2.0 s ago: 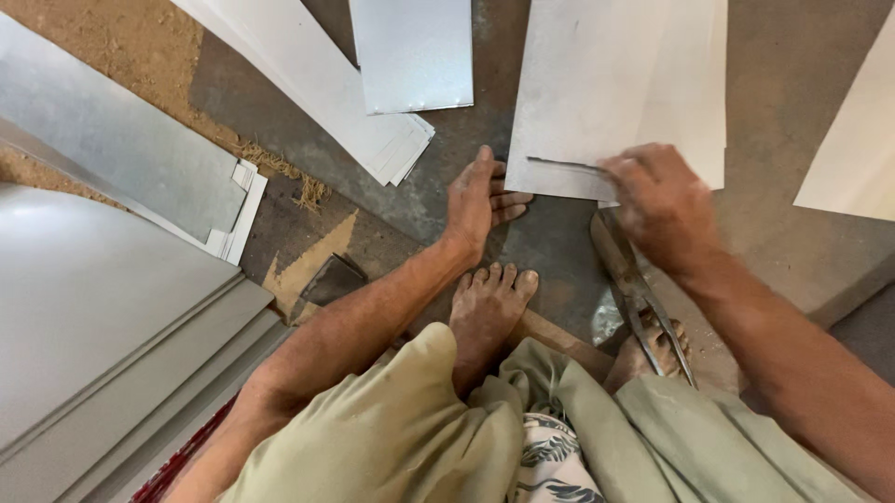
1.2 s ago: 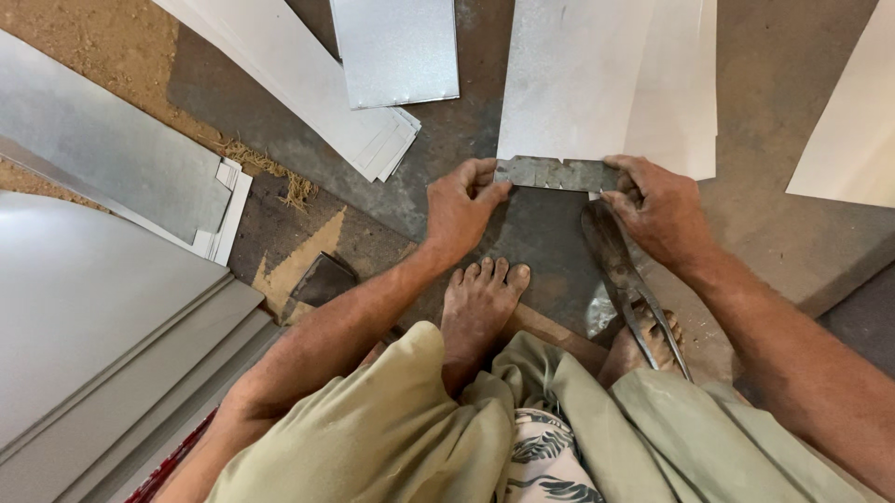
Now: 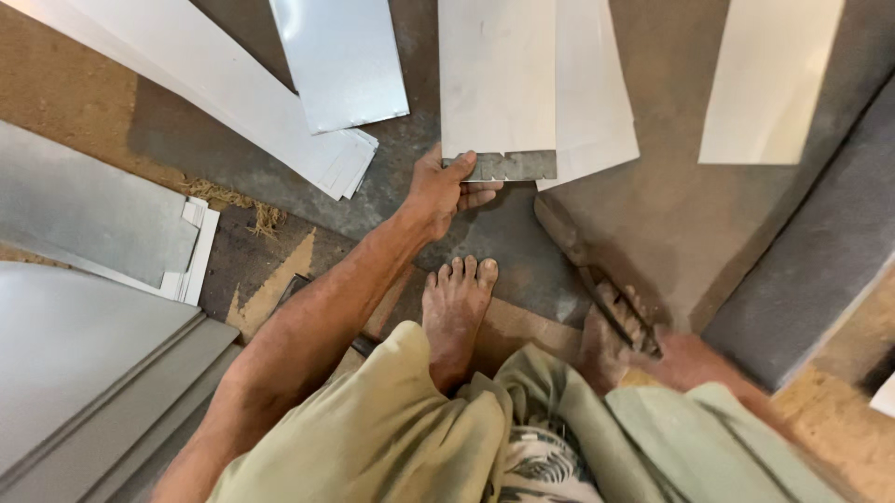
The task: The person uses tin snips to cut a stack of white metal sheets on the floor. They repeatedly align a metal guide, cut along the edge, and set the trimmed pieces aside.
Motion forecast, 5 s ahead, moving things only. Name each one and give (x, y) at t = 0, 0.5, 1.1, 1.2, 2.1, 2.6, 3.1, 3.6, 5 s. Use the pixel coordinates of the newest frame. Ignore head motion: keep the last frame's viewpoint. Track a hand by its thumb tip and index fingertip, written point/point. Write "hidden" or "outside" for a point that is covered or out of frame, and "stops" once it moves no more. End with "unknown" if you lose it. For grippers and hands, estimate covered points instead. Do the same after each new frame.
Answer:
long dark tin snips: (590, 268) (706, 326) (603, 244) (602, 238) (599, 231) (597, 233) (600, 246) (595, 244) (588, 241)
notched grey metal guide strip: (506, 166) (522, 139) (525, 141) (533, 144) (541, 169) (545, 173) (555, 172) (567, 177) (587, 175)
white metal sheet: (498, 73) (491, 28) (498, 25) (504, 38) (528, 79) (531, 86) (537, 91) (549, 98) (559, 96)
left hand: (470, 154)/(476, 148) (485, 126)/(491, 115) (490, 136)/(495, 131) (495, 141)/(499, 135) (512, 162)/(515, 153) (515, 165)/(518, 160) (525, 166)/(526, 160) (540, 173)/(542, 168) (548, 174)/(549, 175)
right hand: (622, 349)/(660, 346) (764, 425)/(781, 430) (620, 344)/(602, 331) (618, 335)/(602, 322) (621, 333)/(595, 318) (604, 328)/(600, 288) (627, 357)/(615, 295) (621, 347)/(603, 283) (608, 342)/(599, 290)

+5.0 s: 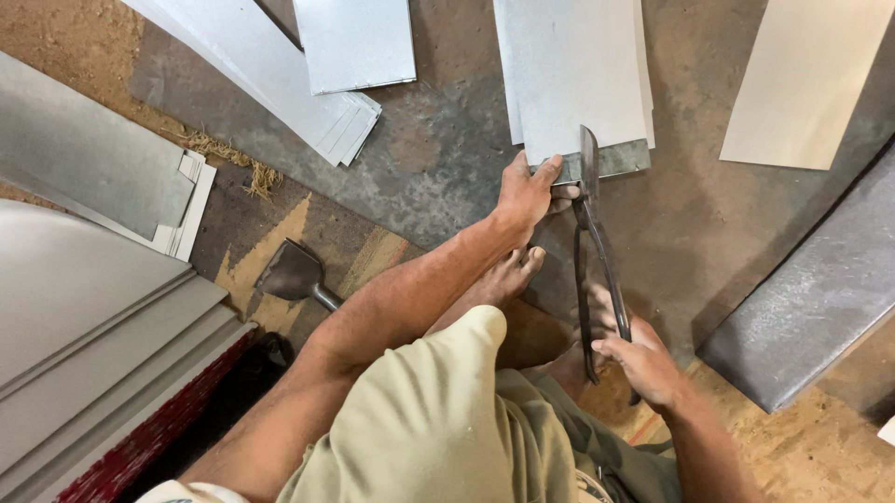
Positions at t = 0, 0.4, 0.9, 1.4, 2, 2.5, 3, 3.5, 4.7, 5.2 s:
long dark tin snips: (589, 231) (588, 229) (572, 241) (574, 241) (645, 252) stops
notched grey metal guide strip: (598, 162) (596, 162) (606, 165) (607, 165) (621, 144) (740, 173) outside (598, 212) (522, 206) (521, 205)
white metal sheet: (576, 73) (576, 70) (587, 74) (587, 71) outside (691, 111) outside (566, 52) (546, 104) (542, 106)
left hand: (557, 158)/(558, 159) (541, 160)/(543, 167) (552, 172)/(550, 176) (552, 175)/(550, 180) (561, 148)/(559, 155) (542, 133)/(538, 16) (508, 152)/(503, 144) (478, 195)/(480, 175) (472, 200)/(471, 195) (486, 194)/(486, 190)
right hand: (601, 341)/(598, 286) (601, 340)/(596, 288) (605, 359)/(596, 284) (598, 353)/(582, 294) (650, 302)/(695, 262) (823, 293)/(832, 226) outside (571, 210)/(591, 188) (559, 229)/(563, 194) (555, 228)/(559, 193)

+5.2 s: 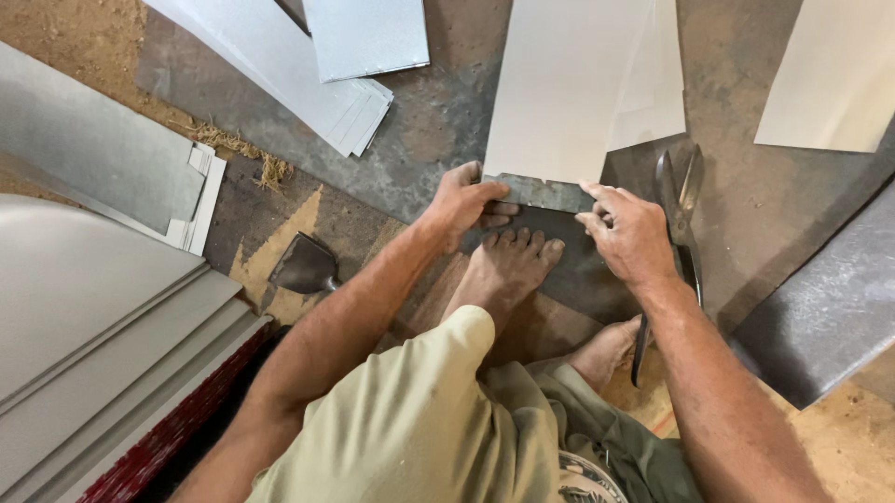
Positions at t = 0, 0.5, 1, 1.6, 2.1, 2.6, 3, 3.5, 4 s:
long dark tin snips: (680, 240) (674, 245) (652, 245) (644, 222) (633, 227) (632, 222) (633, 220) (621, 222) (615, 223)
notched grey metal guide strip: (541, 193) (540, 175) (564, 108) (576, 152) (568, 148) (571, 158) (574, 160) (600, 154) (601, 154)
white metal sheet: (565, 87) (558, 70) outside (558, 31) (562, 49) (563, 53) (565, 51) (579, 59) (585, 67)
left hand: (505, 181)/(504, 177) (516, 161)/(511, 146) (536, 107)/(532, 94) (548, 152)/(541, 141) (548, 145)/(538, 133) (550, 155)/(540, 142) (555, 157)/(544, 146) (573, 155)/(565, 143) (574, 154)/(564, 144)
right hand: (578, 216)/(583, 180) (684, 315)/(706, 288) (651, 323)/(644, 296) (640, 307)/(636, 275) (643, 322)/(637, 286) (635, 308)/(627, 287) (636, 312)/(627, 304) (621, 320)/(612, 301) (620, 317)/(609, 301)

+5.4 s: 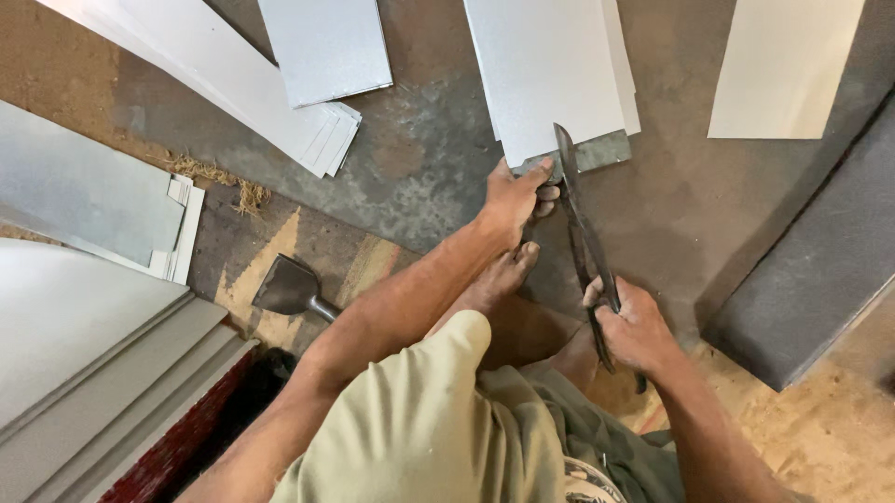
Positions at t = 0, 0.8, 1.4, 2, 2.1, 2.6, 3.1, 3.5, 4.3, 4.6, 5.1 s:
long dark tin snips: (579, 226) (563, 234) (562, 234) (620, 263) stops
notched grey metal guide strip: (579, 156) (590, 154) (591, 155) (573, 200) (579, 220) (580, 273) (569, 249) (513, 229) (682, 107) (665, 55) (633, 31)
white metal sheet: (548, 75) (562, 72) (562, 76) (531, 10) (532, 32) (541, 62) (530, 40) outside outside stops
left hand: (549, 160)/(543, 159) (532, 171)/(533, 175) (530, 172)/(530, 176) (506, 213)/(504, 217) (515, 231)/(515, 230) (510, 113)/(470, 70) (491, 76)/(442, 20) (446, 61)/outside (418, 32)/(407, 5) (484, 47)/(466, 25) (493, 58)/(479, 49)
right hand: (601, 309)/(591, 300) (596, 326)/(587, 313) (596, 316)/(585, 311) (691, 224)/(696, 208) (662, 214)/(659, 201) (625, 252)/(631, 229) (632, 242)/(633, 236) (537, 211)/(547, 196) (658, 117)/(684, 86) (639, 66)/(653, 33) (609, 40)/(616, 26)

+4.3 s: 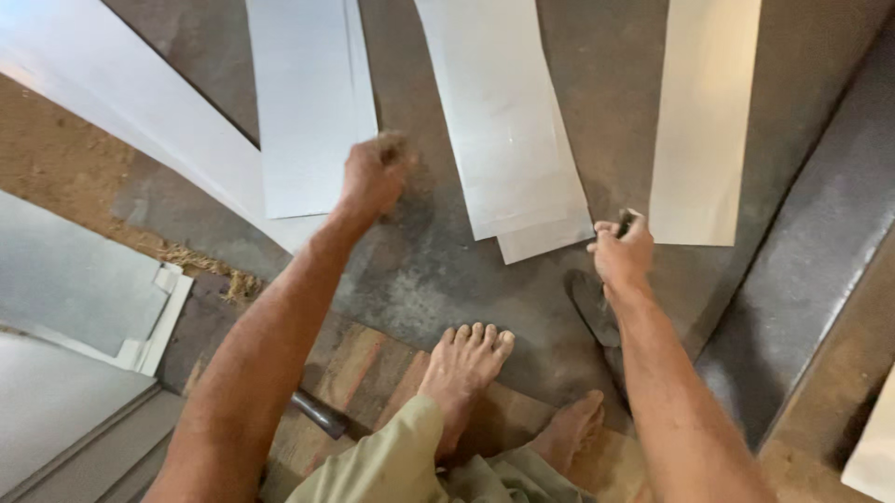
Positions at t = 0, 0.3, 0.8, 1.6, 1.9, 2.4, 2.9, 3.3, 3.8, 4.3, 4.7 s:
notched grey metal guide strip: (625, 224) (608, 184) (581, 166) (610, 283) (599, 196) (551, 243) (528, 293) (525, 292) (485, 295) stops
white metal sheet: (496, 112) (496, 112) (493, 99) (441, 194) (490, 152) (472, 154) (450, 227) (442, 231) (431, 226) (454, 228) (456, 235)
left hand: (408, 158)/(399, 137) (463, 171)/(447, 152) (470, 180)/(458, 171) (435, 78)/(415, 67) (515, 55)/outside (462, 244)/(453, 234) (445, 294)/(438, 268) (443, 296)/(436, 270) (438, 292)/(436, 279) (420, 283)/(433, 287) (436, 293)/(435, 286)
right hand: (607, 231)/(624, 207) (588, 191)/(597, 167) (563, 171)/(567, 161) (595, 297)/(601, 270) (582, 203)/(589, 194) (529, 244)/(537, 245) (516, 308)/(524, 272) (512, 311)/(524, 270) (505, 314)/(513, 263) (523, 306)/(535, 299) (521, 295)/(538, 266)

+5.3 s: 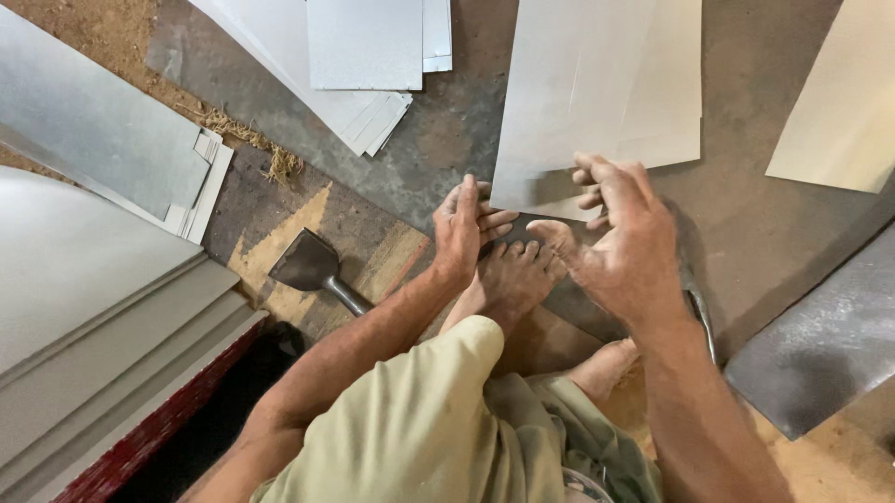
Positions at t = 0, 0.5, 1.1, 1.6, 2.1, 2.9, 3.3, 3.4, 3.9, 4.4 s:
long dark tin snips: (694, 296) (694, 296) (694, 296) (694, 296) (694, 296) (682, 293) (668, 231) (670, 232) (673, 236) (668, 242)
notched grey metal guide strip: (557, 187) (536, 193) (544, 205) (541, 204) (544, 199) (588, 111) (589, 160) (590, 160) (594, 167) (594, 169)
white metal sheet: (571, 95) (574, 86) (563, 98) (564, 98) (563, 91) (579, 18) (587, 46) (587, 50) (590, 58) (589, 65)
left hand: (473, 183)/(489, 191) (485, 188)/(493, 190) (488, 198)/(483, 191) (486, 200)/(481, 192) (519, 179)/(515, 165) (555, 103)/(546, 87) (564, 148)/(552, 133) (566, 151)/(555, 137) (572, 157)/(556, 141) (573, 160)/(558, 144)
right hand: (570, 208)/(602, 169) (574, 230)/(591, 170) (581, 229)/(586, 193) (579, 230)/(584, 193) (584, 228)/(602, 182) (664, 369)/(682, 382) (642, 340)/(639, 320) (640, 338)/(636, 304) (641, 342)/(633, 323) (635, 334)/(627, 327)

